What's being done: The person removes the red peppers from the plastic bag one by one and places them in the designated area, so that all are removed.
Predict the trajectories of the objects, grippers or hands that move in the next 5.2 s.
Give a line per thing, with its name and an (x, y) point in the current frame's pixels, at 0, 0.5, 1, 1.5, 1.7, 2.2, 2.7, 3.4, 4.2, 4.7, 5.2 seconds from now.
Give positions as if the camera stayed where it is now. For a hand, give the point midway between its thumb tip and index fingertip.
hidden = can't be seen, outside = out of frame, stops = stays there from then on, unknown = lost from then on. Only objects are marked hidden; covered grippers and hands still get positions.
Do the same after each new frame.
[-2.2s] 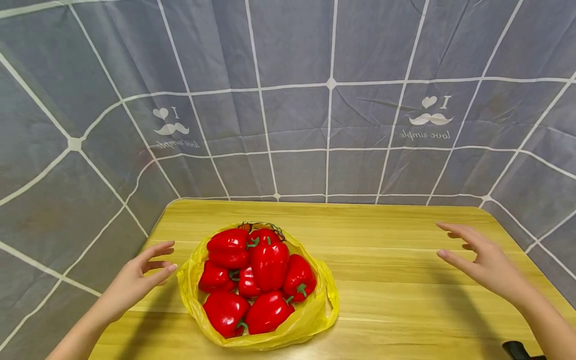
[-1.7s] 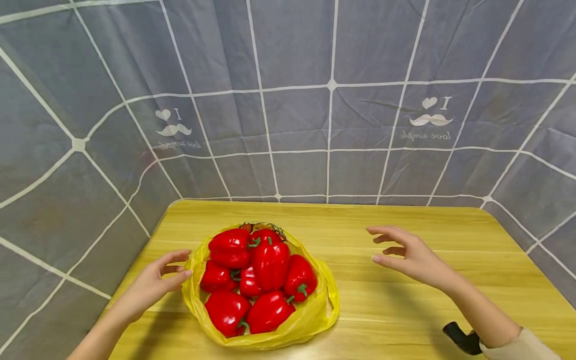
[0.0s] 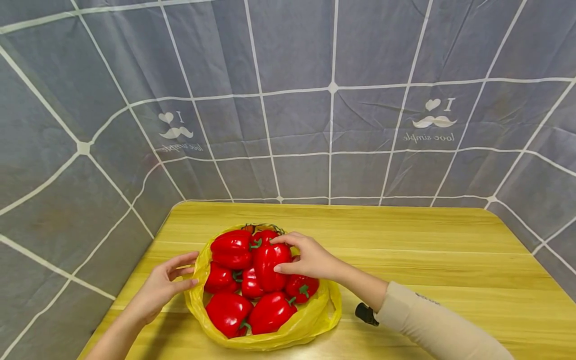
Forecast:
red bell pepper: (272, 265) (272, 265) (278, 257) (294, 244) (304, 239) (328, 229) (342, 223) (348, 227) (346, 219) (342, 213) (341, 210)
right hand: (269, 257) (271, 256) (277, 247) (293, 233) (302, 229) (327, 218) (340, 213) (346, 218) (345, 210) (341, 204) (339, 201)

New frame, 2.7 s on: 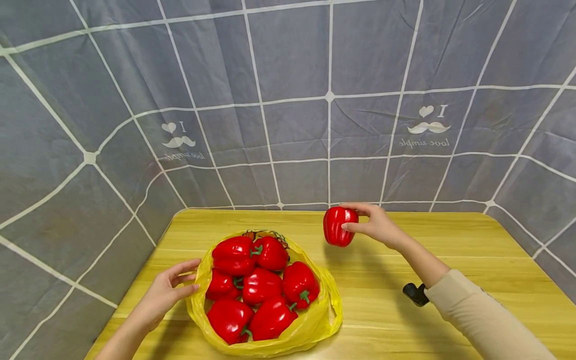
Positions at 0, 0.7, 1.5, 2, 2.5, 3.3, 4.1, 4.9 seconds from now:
red bell pepper: (339, 226) (346, 231) (344, 223) (340, 217) stops
right hand: (339, 217) (345, 223) (344, 215) (340, 209) (338, 206) (334, 202) (293, 213) (255, 232)

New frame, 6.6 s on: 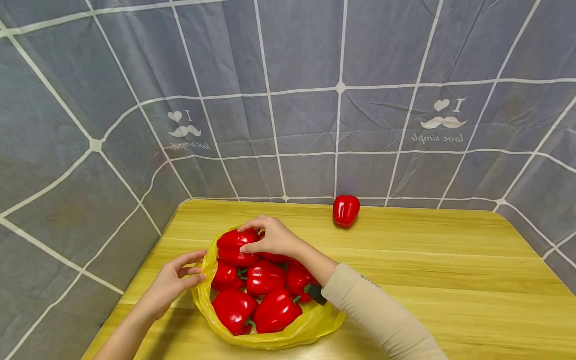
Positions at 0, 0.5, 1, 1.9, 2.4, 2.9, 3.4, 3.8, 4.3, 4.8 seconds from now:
red bell pepper: (238, 248) (238, 248) (240, 245) (259, 231) (273, 225) (288, 219) (306, 217) (332, 217) (358, 218) (373, 226)
right hand: (236, 242) (236, 242) (239, 238) (260, 225) (275, 218) (290, 212) (309, 210) (333, 211) (361, 212) (377, 219)

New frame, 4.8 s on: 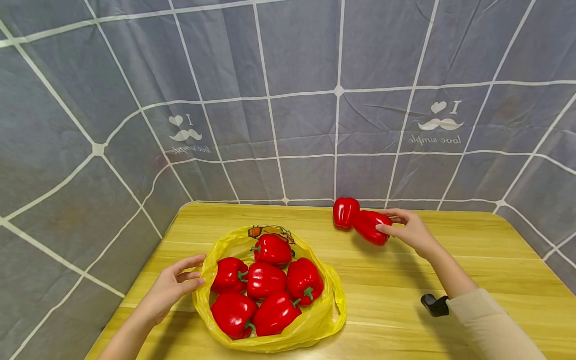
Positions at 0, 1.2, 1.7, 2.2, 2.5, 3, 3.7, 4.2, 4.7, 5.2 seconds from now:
red bell pepper: (373, 227) (380, 228) (377, 220) (374, 216) stops
right hand: (377, 220) (382, 223) (377, 217) (373, 214) (371, 212) (370, 211) (363, 216) (342, 233) (320, 253) (302, 266)

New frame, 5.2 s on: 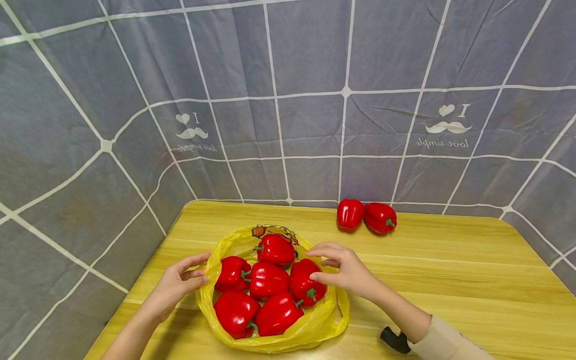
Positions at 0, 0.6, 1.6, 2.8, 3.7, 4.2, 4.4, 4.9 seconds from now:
red bell pepper: (307, 281) (307, 280) (307, 279) (308, 275) (310, 266) (318, 257) (322, 254) (334, 249)
right hand: (305, 267) (302, 274) (298, 280) (300, 276) (303, 267) (312, 258) (316, 255) (331, 250)

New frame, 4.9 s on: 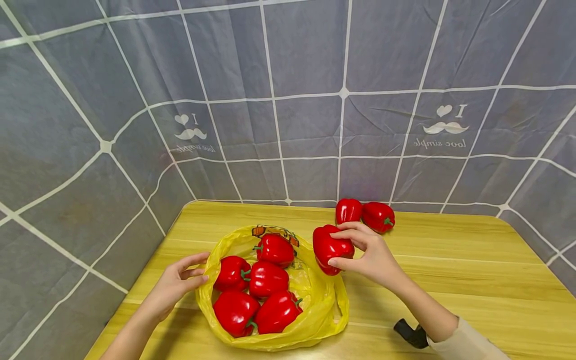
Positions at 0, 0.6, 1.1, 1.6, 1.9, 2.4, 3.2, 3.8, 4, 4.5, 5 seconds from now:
red bell pepper: (332, 249) (355, 245) (370, 248) (388, 252) (396, 252) (403, 253) (412, 250) (413, 244) (412, 238) (411, 225) (412, 221)
right hand: (329, 250) (351, 245) (365, 248) (383, 250) (390, 250) (398, 251) (408, 246) (410, 238) (409, 233) (408, 219) (409, 214)

